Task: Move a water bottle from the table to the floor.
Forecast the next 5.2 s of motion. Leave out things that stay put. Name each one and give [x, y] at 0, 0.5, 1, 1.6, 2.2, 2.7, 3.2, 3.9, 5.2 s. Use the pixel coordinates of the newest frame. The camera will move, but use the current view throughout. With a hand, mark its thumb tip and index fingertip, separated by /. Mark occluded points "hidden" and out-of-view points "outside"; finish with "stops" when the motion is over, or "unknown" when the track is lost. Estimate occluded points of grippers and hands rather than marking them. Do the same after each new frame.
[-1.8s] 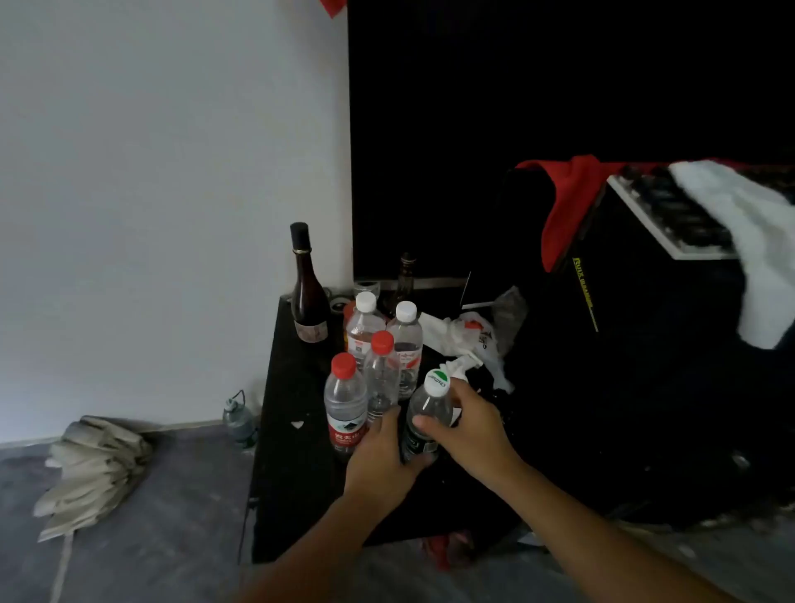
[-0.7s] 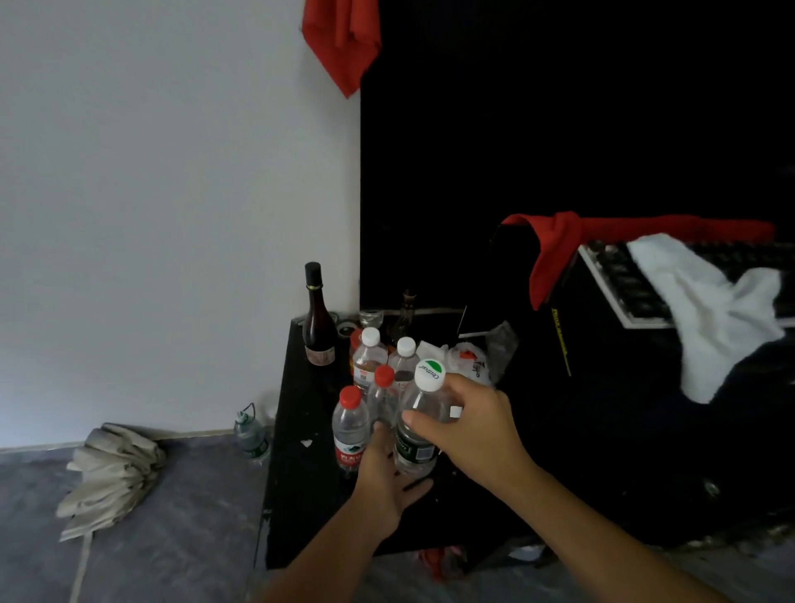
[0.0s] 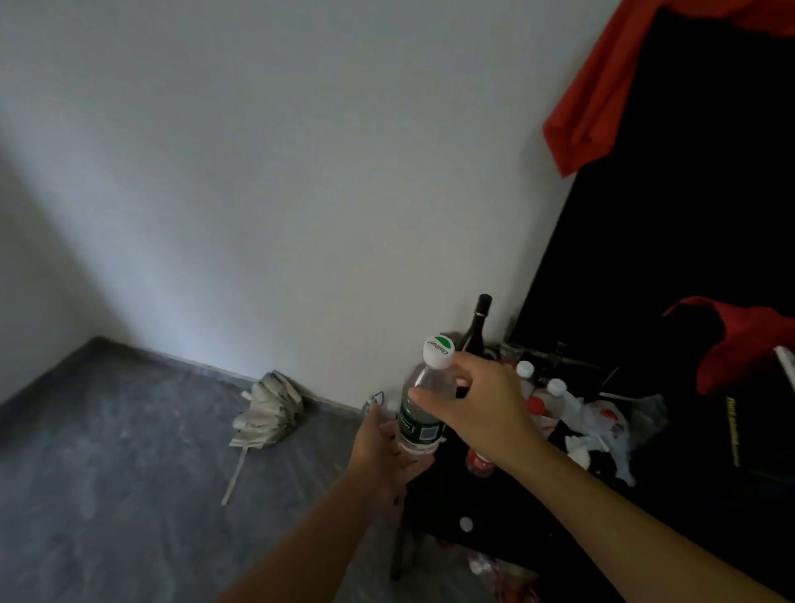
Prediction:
green-label water bottle with white and green cap: [426, 398] [175, 418] outside outside outside outside outside outside outside
left hand: [382, 402]/[418, 424] [132, 441]/[186, 449] outside outside outside outside outside outside outside
right hand: [409, 389]/[423, 366] [73, 423]/[125, 388] outside outside outside outside outside outside outside

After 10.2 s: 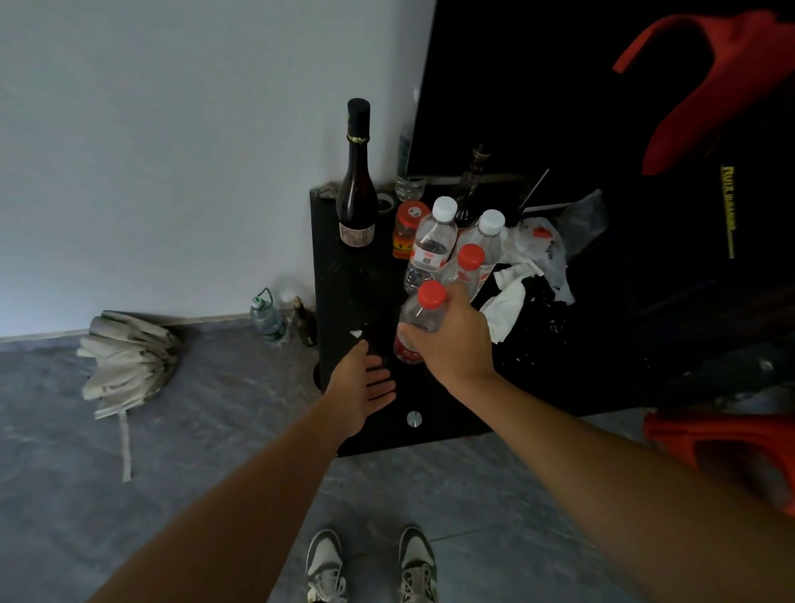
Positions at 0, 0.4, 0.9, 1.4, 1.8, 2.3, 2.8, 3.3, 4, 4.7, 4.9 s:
red-label water bottle with red cap: [420, 322] [413, 317] [376, 303] [197, 358] outside outside hidden hidden hidden outside outside
left hand: [370, 343]/[385, 363] [365, 332]/[388, 360] [321, 315]/[371, 336] [116, 404]/[224, 393] outside outside unknown
right hand: [399, 323]/[430, 298] [390, 319]/[424, 294] [345, 313]/[381, 274] [59, 436]/[106, 363] outside unknown

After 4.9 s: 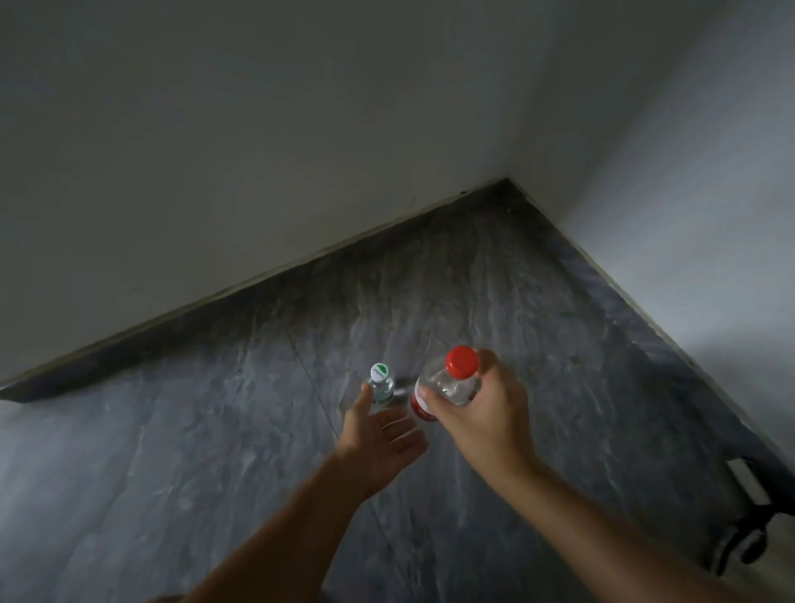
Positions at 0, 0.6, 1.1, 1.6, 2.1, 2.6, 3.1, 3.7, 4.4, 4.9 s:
red-label water bottle with red cap: [443, 384] [423, 386] [422, 386] [424, 388] stops
left hand: [373, 381]/[411, 414] [398, 406]/[413, 406] [389, 401]/[366, 366] [389, 398]/[361, 375] [388, 417]/[396, 432] unknown
right hand: [420, 389]/[450, 370] [405, 391]/[425, 377] [405, 394]/[425, 380] [406, 403]/[429, 379] [448, 408]/[472, 385] unknown

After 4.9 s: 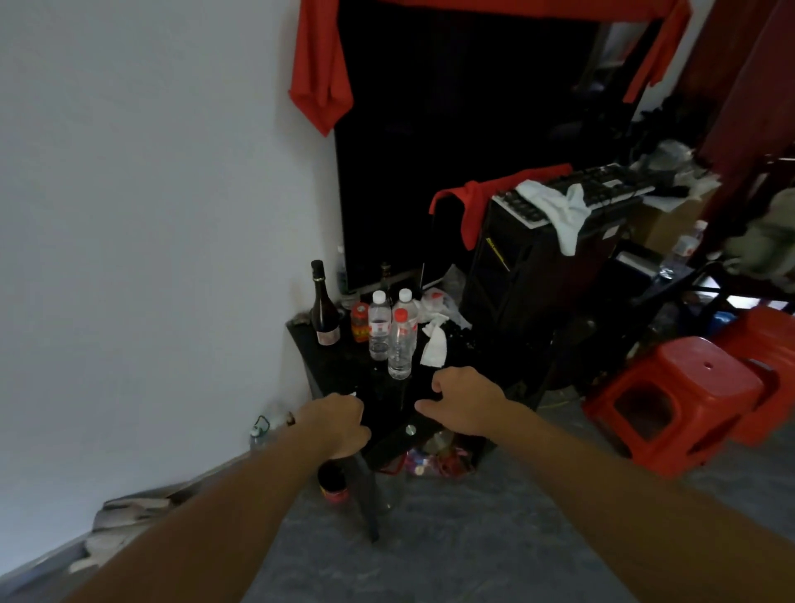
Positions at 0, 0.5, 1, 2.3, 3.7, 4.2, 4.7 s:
clear unlabeled water bottle with red cap: [400, 344] [400, 344] [399, 342] [377, 321] outside hidden hidden
left hand: [365, 425]/[351, 425] [390, 398]/[387, 397] [386, 366]/[389, 371] [351, 347]/[376, 355] outside unknown
right hand: [415, 399]/[438, 397] [425, 351]/[437, 344] [394, 335]/[410, 319] [371, 311]/[383, 302] outside unknown

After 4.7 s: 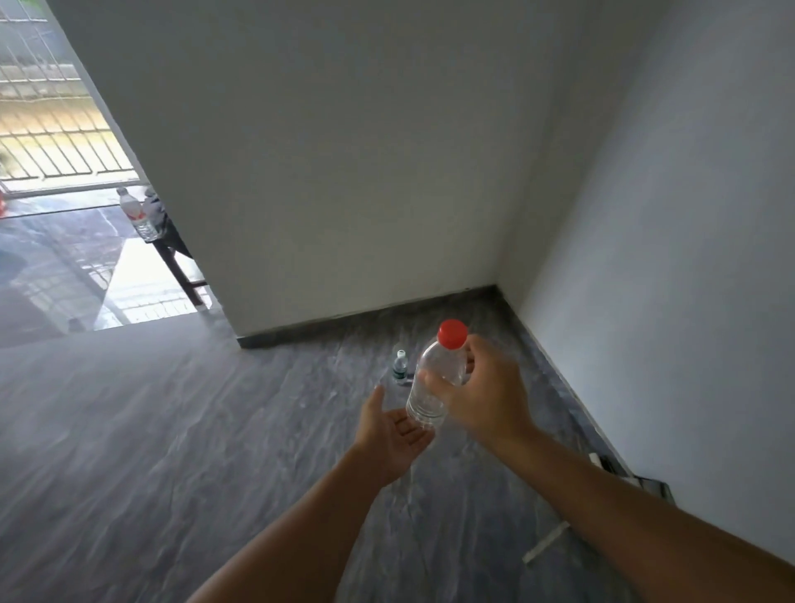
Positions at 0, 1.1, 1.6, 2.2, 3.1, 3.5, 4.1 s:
clear unlabeled water bottle with red cap: [436, 375] [412, 361] [402, 385] [403, 382] stops
left hand: [386, 385]/[423, 414] [389, 367]/[410, 382] [387, 388]/[397, 399] [388, 383]/[399, 394] [387, 370]/[379, 374] [389, 312]/[384, 309] [411, 241]/[404, 235]
right hand: [422, 372]/[452, 363] [403, 363]/[415, 353] [397, 386]/[407, 381] [397, 383]/[407, 378] [408, 364]/[417, 367] [420, 322]/[432, 326] [456, 261]/[478, 266]

